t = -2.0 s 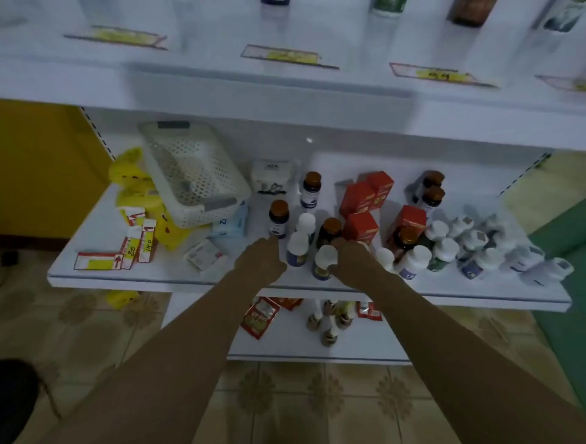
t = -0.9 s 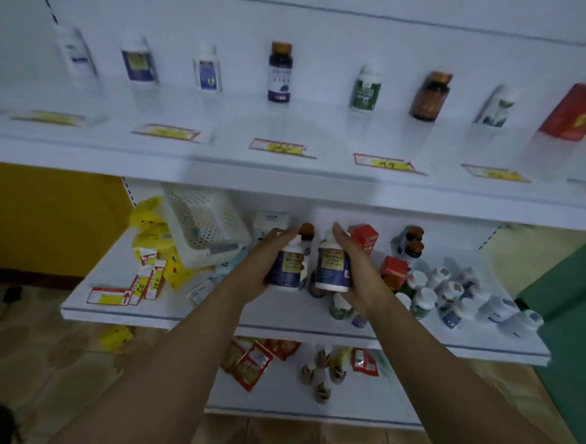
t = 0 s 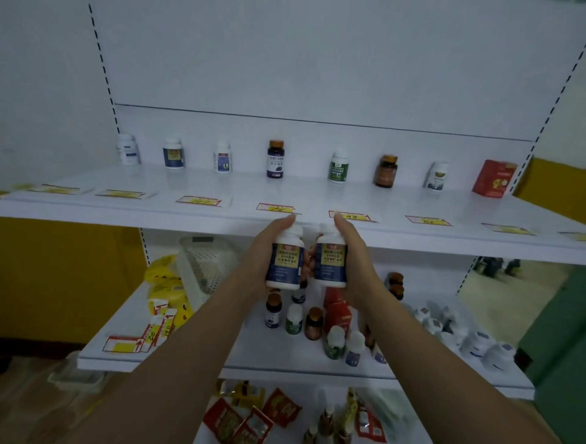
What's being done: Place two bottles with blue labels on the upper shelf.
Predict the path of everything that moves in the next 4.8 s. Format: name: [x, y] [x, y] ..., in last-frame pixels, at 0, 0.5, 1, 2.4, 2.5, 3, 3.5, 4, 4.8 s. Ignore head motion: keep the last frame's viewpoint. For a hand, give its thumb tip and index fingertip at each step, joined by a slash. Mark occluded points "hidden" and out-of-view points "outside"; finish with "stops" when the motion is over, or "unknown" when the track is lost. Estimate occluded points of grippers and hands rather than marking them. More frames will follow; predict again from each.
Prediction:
white bottle with dark blue and gold label: [286, 259] [291, 206] [250, 174] [122, 148] [129, 150] [160, 153] [165, 153] stops
white bottle with dark blue and gold label: [331, 257] [338, 205] [303, 174] [164, 149] [171, 149] [188, 154] stops
left hand: [300, 221]/[307, 247] [308, 166]/[314, 195] [265, 125]/[277, 146] [130, 136]/[129, 130] [138, 141]/[135, 132] [168, 147]/[161, 140] [173, 146]/[165, 140] [175, 148]/[167, 141] [139, 164]/[134, 158]
right hand: [331, 215]/[309, 234] [340, 160]/[320, 192] [303, 122]/[280, 138] [150, 125]/[159, 130] [156, 130]/[167, 132] [177, 139]/[188, 139] [182, 141]/[193, 139] [182, 143]/[196, 136] [172, 153]/[187, 151]

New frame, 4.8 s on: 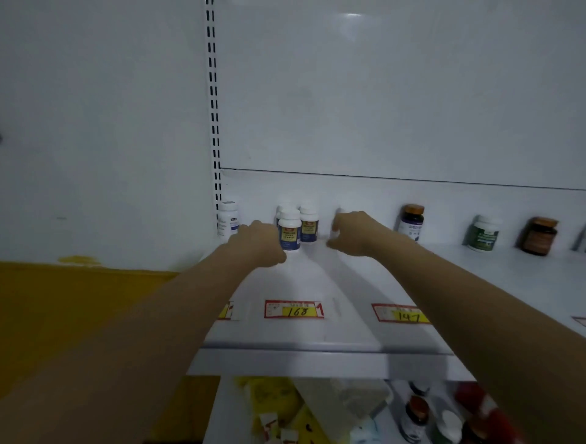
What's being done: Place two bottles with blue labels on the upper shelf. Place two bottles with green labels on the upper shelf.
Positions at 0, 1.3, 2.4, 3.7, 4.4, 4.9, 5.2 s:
white bottle with green label: [446, 428] hidden [459, 439] outside outside outside outside
left hand: [283, 255]/[271, 245] outside [468, 433]/[448, 405] outside outside outside outside
right hand: [325, 238]/[335, 231] outside outside outside outside outside outside

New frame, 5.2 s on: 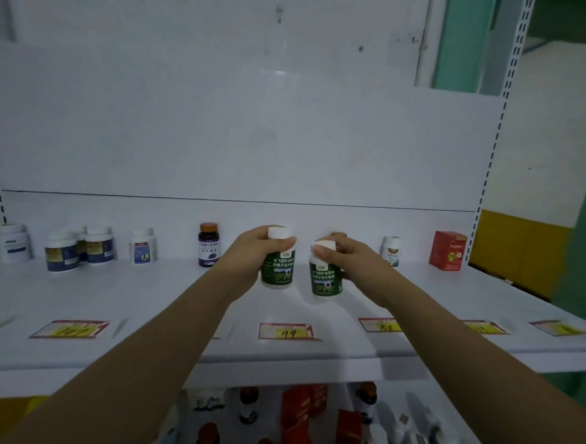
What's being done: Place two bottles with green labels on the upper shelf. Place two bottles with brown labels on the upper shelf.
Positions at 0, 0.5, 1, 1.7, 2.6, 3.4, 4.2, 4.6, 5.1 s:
white bottle with green label: [325, 269] [308, 258] [305, 251] stops
dark bottle with purple and white label and orange cap: [208, 435] [208, 435] [208, 435] [208, 435] [208, 435] [208, 435] [208, 435] outside outside
left hand: [293, 238]/[293, 232] [294, 247]/[289, 239] [297, 247]/[290, 240] [291, 262]/[283, 248] [285, 281]/[263, 276] outside outside outside/[192, 426] outside/[205, 442]
right hand: [314, 246]/[312, 247] [303, 241]/[306, 240] [303, 238]/[305, 235] [300, 237]/[307, 230] [313, 271]/[319, 264] outside outside outside/[272, 431] outside

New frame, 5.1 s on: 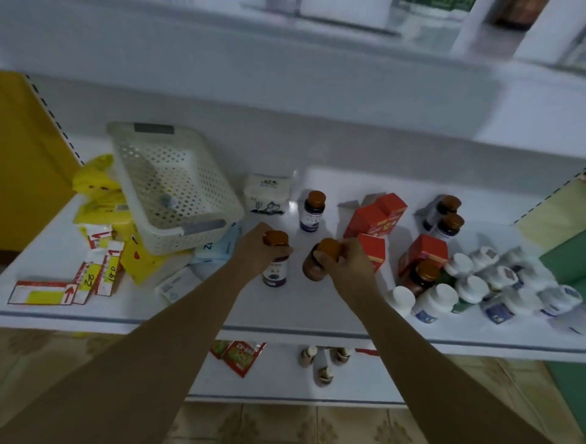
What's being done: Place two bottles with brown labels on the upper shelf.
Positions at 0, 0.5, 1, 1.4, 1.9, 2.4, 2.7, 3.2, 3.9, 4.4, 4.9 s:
dark bottle with purple and white label and orange cap: [275, 259] [282, 306] hidden hidden hidden outside outside outside outside outside outside
amber bottle with brown label and orange cap: [320, 259] [373, 302] hidden hidden hidden outside outside outside outside stops
left hand: [293, 247]/[277, 238] [329, 226]/[296, 239] unknown
right hand: [317, 252]/[331, 249] [372, 229]/[336, 241] unknown

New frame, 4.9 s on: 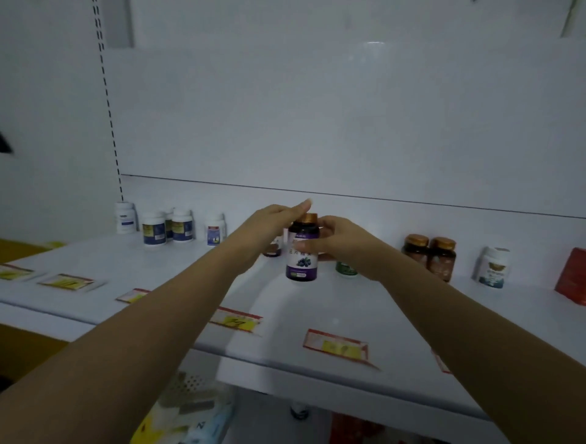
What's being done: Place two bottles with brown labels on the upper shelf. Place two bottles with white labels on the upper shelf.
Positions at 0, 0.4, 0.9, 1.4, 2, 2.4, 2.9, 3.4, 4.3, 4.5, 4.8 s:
dark bottle with purple and white label and orange cap: [302, 247] [294, 246] [290, 242] [291, 238] stops
left hand: [309, 203]/[302, 215] [235, 256]/[227, 241] [245, 255]/[240, 241] [249, 256]/[245, 241] [244, 260]/[240, 244] [226, 264]/[223, 244] outside/[198, 426] outside outside outside outside
right hand: [296, 248]/[299, 231] [281, 247]/[293, 232] [278, 243]/[288, 230] [284, 242]/[295, 226] [284, 245]/[301, 238] [270, 260]/[291, 247] [249, 436]/[294, 412] outside outside outside outside

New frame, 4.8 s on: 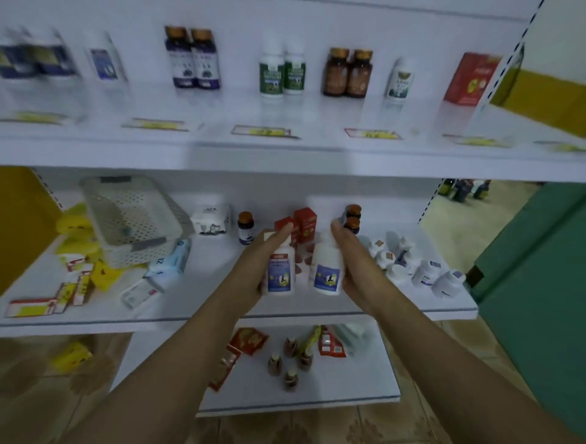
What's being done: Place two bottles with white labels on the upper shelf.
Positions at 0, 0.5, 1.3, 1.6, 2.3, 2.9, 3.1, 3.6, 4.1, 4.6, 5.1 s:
white bottle with white and light blue label: [279, 265] outside hidden hidden outside [67, 43] [77, 53] [85, 55] [72, 52] stops
white bottle with white and light blue label: [327, 265] [238, 337] hidden outside [15, 11] [120, 52] [124, 55] [127, 57] [118, 51] [78, 44] [78, 44]
left hand: [295, 231]/[297, 237] outside/[72, 266] unknown

